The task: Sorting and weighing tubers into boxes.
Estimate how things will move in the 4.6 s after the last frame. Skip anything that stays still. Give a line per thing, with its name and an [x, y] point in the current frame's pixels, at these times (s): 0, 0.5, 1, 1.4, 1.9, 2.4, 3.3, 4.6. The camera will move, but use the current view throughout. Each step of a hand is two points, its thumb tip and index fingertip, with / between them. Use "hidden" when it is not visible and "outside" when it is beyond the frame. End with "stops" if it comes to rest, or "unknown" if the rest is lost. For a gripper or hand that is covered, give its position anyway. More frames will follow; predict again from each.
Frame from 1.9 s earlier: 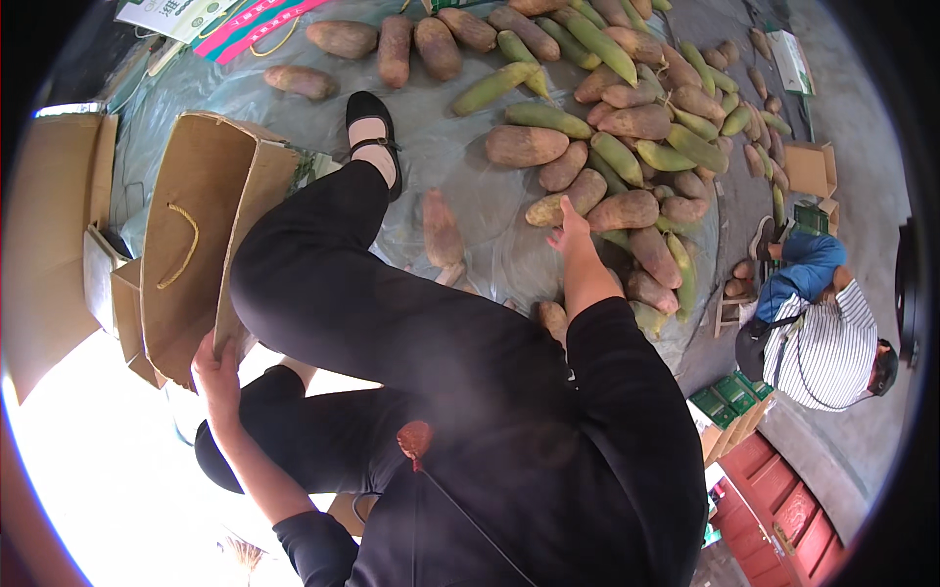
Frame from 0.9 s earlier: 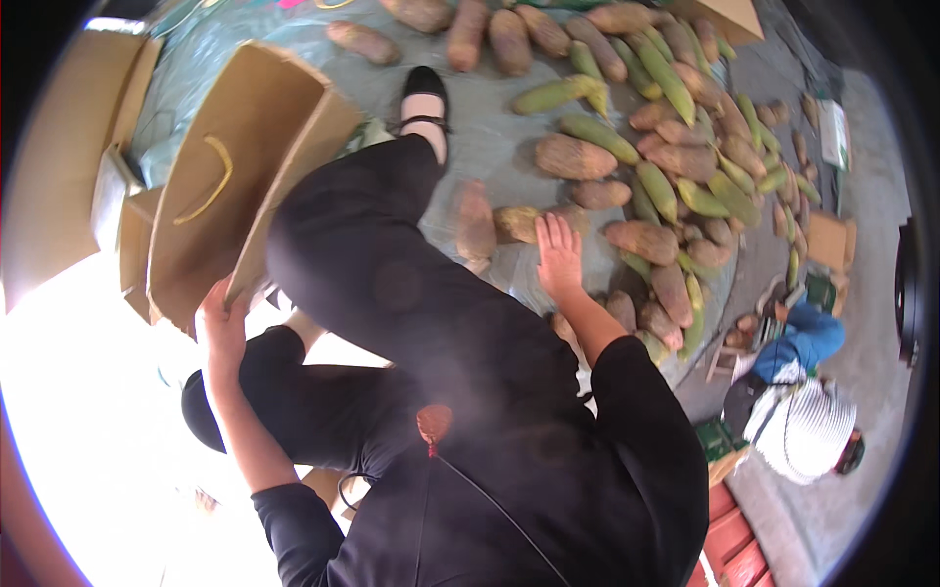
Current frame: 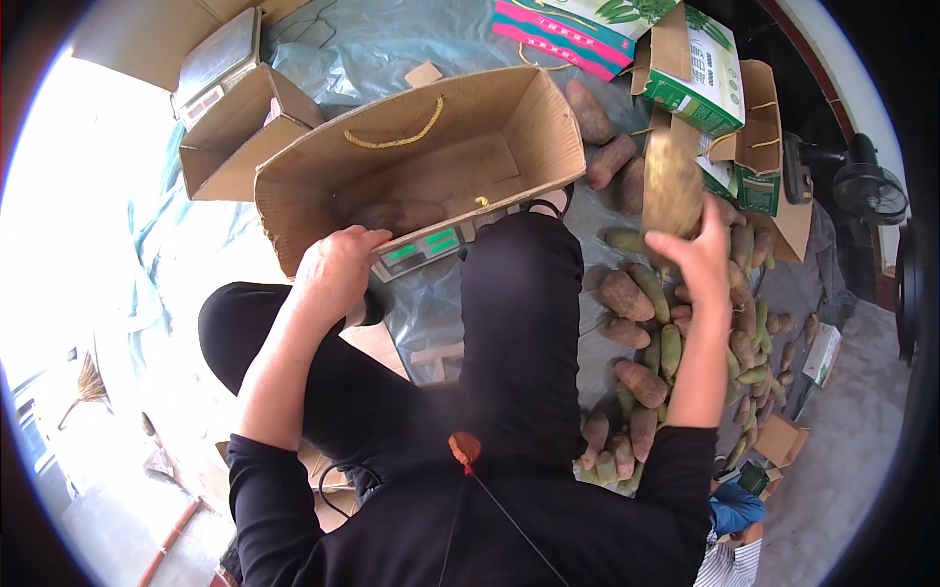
open cardboard box with yellow rope handles: [419, 169] [409, 168] [412, 172] [410, 173] [411, 173] [438, 164] [422, 167] [413, 177]
long yellowish-brown tuber: [671, 183] [404, 168] [434, 176] [444, 170] [470, 180] stops
small reddish-brown tuber: [626, 332] [626, 332] [626, 332] [626, 332] [626, 332] [626, 332] [618, 335] [485, 146]
left hand: [371, 258]/[384, 236] [375, 258]/[388, 237] [368, 269]/[389, 246] [366, 268]/[391, 243] [365, 261]/[388, 238] [378, 262]/[393, 228] [381, 276]/[385, 238] [387, 267]/[394, 244]
right hand: [653, 236]/[679, 184] [456, 202]/[437, 148] [472, 190]/[437, 157] [481, 203]/[469, 161] [444, 150]/[438, 123] [632, 288]/[639, 285] [627, 325]/[618, 340] [501, 147]/[476, 104]

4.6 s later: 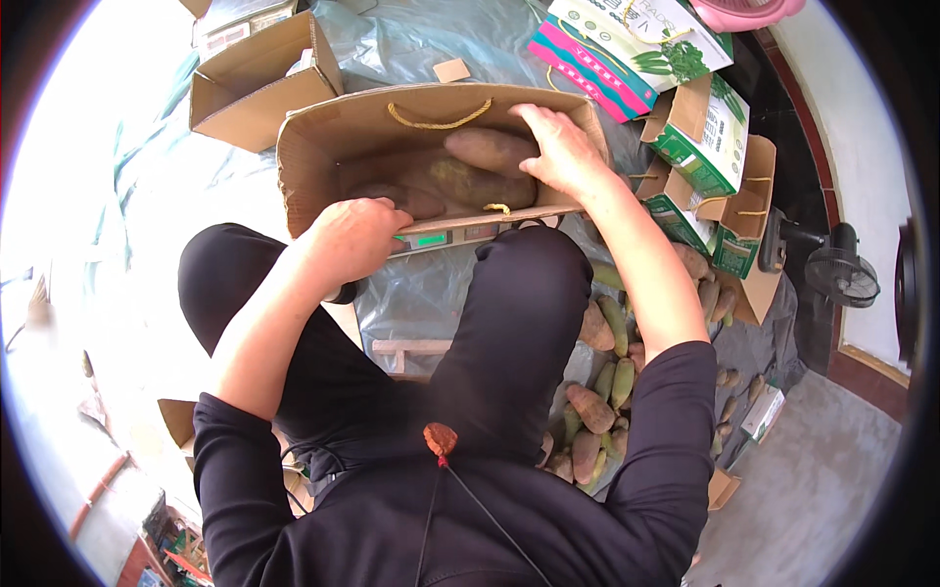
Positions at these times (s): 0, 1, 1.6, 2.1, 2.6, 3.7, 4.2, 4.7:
open cardboard box with yellow rope handles: [438, 164] [451, 146] [438, 137] [443, 141] [447, 145] [483, 160] [443, 157] [440, 155]
plump brown tuber: [606, 398] [606, 398] [616, 402] [607, 404] [617, 357] [574, 366] [679, 241] [398, 159]
left hand: [390, 247]/[400, 225] [369, 232]/[377, 215] [351, 232]/[354, 215] [362, 237]/[365, 213] [362, 242]/[366, 219] [404, 242]/[419, 215] [375, 242]/[384, 220] [370, 242]/[382, 233]
right hand: [525, 159]/[515, 113] [500, 374]/[506, 368] [586, 394]/[601, 394] [593, 408]/[606, 427] [542, 366]/[560, 344] [555, 394]/[574, 364] [658, 266]/[706, 229] [443, 193]/[435, 136]

